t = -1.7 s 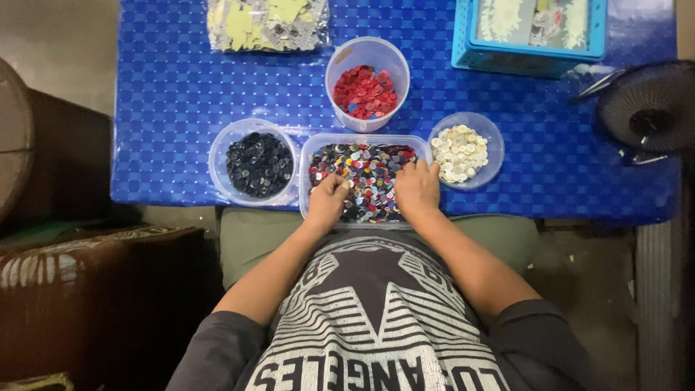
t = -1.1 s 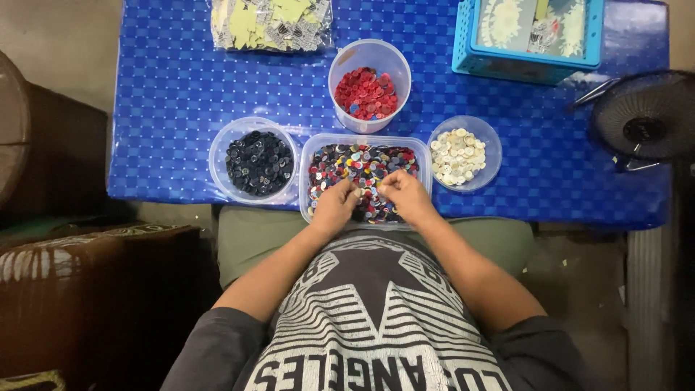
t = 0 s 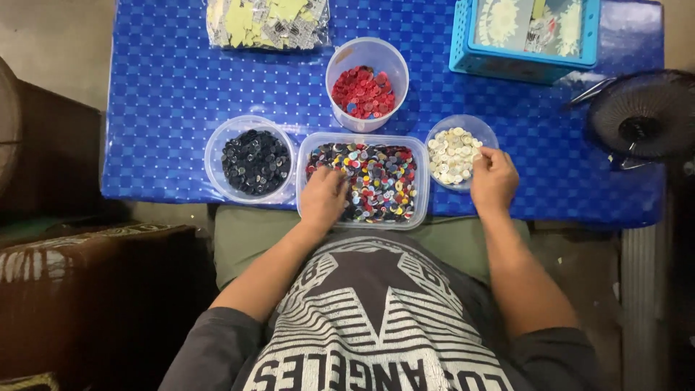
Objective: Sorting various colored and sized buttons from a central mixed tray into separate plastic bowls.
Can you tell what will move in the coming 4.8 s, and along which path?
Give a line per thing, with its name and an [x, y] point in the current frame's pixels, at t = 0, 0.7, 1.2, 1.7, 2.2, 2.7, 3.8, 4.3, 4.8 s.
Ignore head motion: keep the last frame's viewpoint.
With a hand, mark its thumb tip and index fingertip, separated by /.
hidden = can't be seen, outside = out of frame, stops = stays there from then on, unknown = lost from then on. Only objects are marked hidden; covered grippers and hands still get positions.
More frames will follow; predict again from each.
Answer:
handful of mixed buttons: hidden hidden hidden hidden hidden [349, 191] [361, 180] [359, 187] [361, 190]
left hand: [345, 184]/[344, 177] [344, 184]/[343, 178] [354, 191]/[354, 180] [352, 188]/[349, 175] [359, 203]/[354, 182] [327, 163]/[350, 173] [325, 157]/[361, 161] [325, 161]/[360, 167] [329, 170]/[357, 174]
right hand: [480, 161]/[480, 153] [371, 200]/[374, 183] [389, 180]/[376, 179] [392, 175]/[376, 171] [381, 190]/[380, 176] [381, 191]/[378, 181] [359, 198]/[360, 193] [380, 187]/[378, 181] [377, 160]/[371, 148]

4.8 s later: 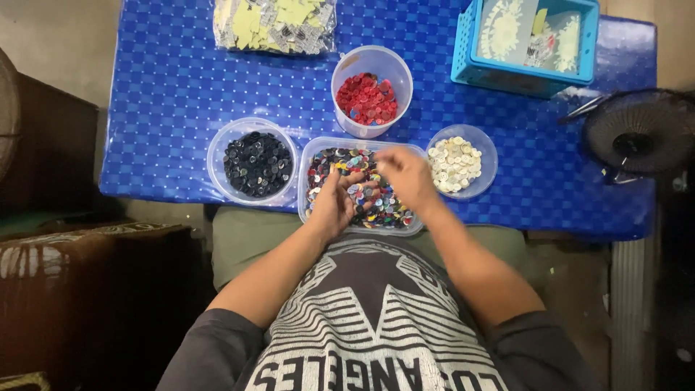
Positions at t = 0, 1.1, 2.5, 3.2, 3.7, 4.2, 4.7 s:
left hand: [331, 174]/[357, 179] [340, 171]/[364, 174] [381, 186]/[366, 167] [356, 190]/[360, 176] [352, 173]/[370, 170] [340, 196]/[340, 187] [340, 196]/[342, 182]
right hand: [380, 165]/[375, 154] [382, 164]/[378, 154] [385, 195]/[386, 183] stops

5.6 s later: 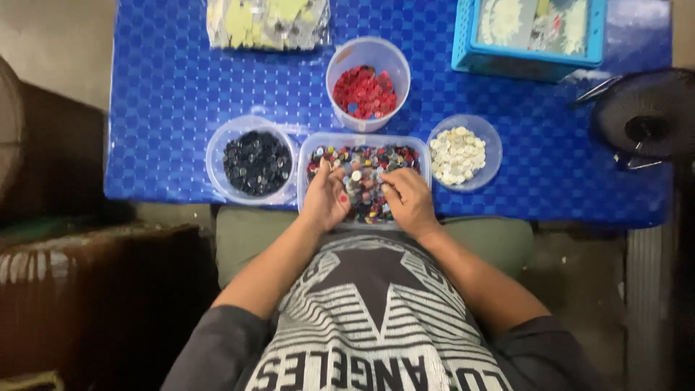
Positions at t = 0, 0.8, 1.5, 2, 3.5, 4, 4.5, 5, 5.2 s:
handful of mixed buttons: [361, 179] [356, 188] [354, 197] [355, 193] [353, 190] [349, 195] [350, 191] [357, 203] [357, 204]
left hand: [324, 159]/[360, 165] [316, 165]/[357, 168] [329, 170]/[360, 181] [326, 170]/[360, 175] [316, 169]/[356, 174] [314, 168]/[353, 179] [316, 171]/[352, 176] [352, 180]/[362, 182] [360, 184]/[364, 185]
right hand: [384, 185]/[379, 179] [365, 202]/[365, 195] [382, 179]/[382, 181] [374, 171]/[369, 165] [354, 200]/[358, 199] [345, 177]/[344, 182] [365, 185]/[369, 179] [372, 186]/[373, 178] [372, 189]/[372, 181]

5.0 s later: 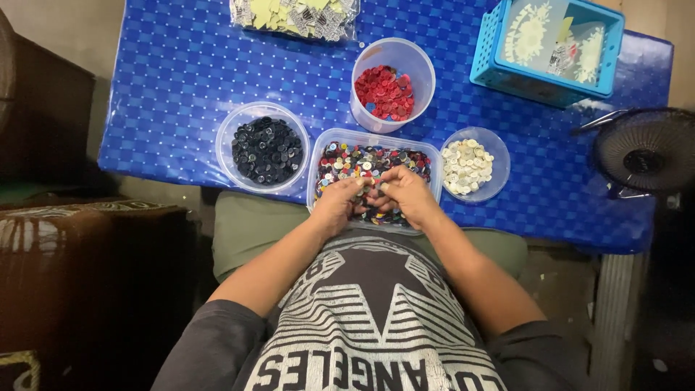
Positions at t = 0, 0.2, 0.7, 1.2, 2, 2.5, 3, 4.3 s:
handful of mixed buttons: [362, 202] [363, 202] [361, 196] [362, 188] [359, 194] [363, 191] [367, 187] hidden
small red button: hidden hidden hidden [347, 202] [349, 204] [373, 165] [405, 112] hidden
left hand: [360, 178]/[369, 181] [368, 183]/[371, 185] [357, 177]/[363, 181] [331, 165]/[365, 171] [329, 164]/[367, 173] [326, 164]/[368, 171] [323, 163]/[369, 170] [367, 189]/[369, 187]
right hand: [380, 187]/[381, 179] [380, 189]/[380, 181] [376, 182]/[373, 173] [379, 181]/[375, 173] [358, 172]/[357, 173] [349, 199]/[355, 197] [404, 126]/[406, 108] [407, 156]/[405, 155]

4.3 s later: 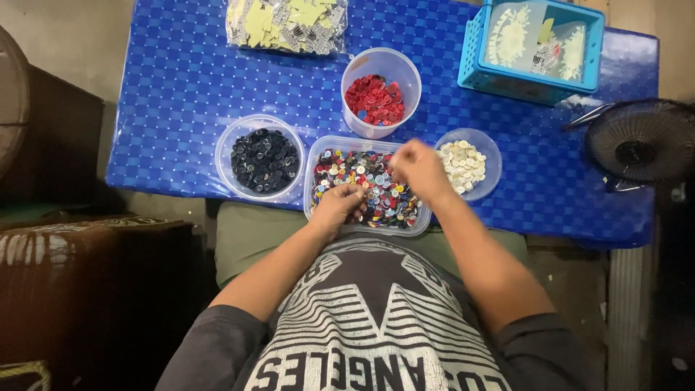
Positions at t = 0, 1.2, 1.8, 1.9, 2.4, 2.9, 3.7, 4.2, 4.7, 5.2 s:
left hand: [362, 193]/[364, 192] [355, 181]/[355, 165] [343, 193]/[342, 189] [343, 193]/[341, 191] [342, 190]/[340, 189] [344, 190]/[345, 186] [358, 187]/[354, 186] [347, 173]/[350, 176] [354, 177]/[350, 176] [348, 174]/[351, 176]
right hand: [397, 159]/[395, 158] [399, 192]/[394, 187] [394, 193]/[391, 196] [393, 194]/[390, 195] [382, 210]/[380, 205] [376, 215]/[383, 213] [390, 199]/[389, 195] stops

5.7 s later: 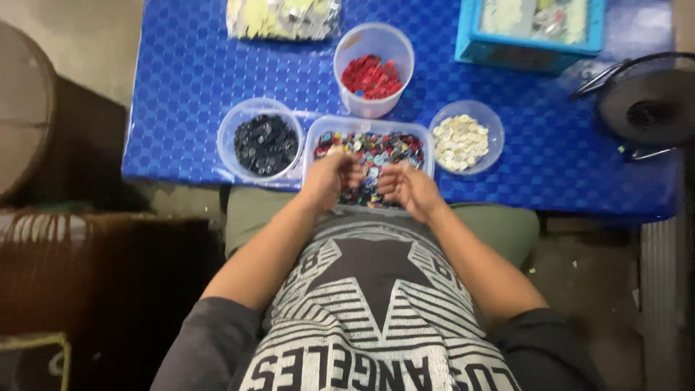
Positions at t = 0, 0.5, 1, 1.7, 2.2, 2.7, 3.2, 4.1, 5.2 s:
left hand: [349, 152]/[359, 160] [348, 158]/[350, 152] [337, 166]/[341, 156] [346, 171]/[348, 164] [357, 171]/[352, 169] [341, 156]/[343, 151] [348, 156]/[352, 151] [354, 161]/[348, 162] [344, 153]/[343, 151]
right hand: [403, 163]/[384, 171] [399, 166]/[386, 170] [397, 142]/[396, 133] [385, 180]/[387, 173] [396, 176]/[391, 170] [387, 180]/[389, 174] [398, 162]/[395, 159] [397, 159]/[393, 151] [397, 158]/[397, 158]

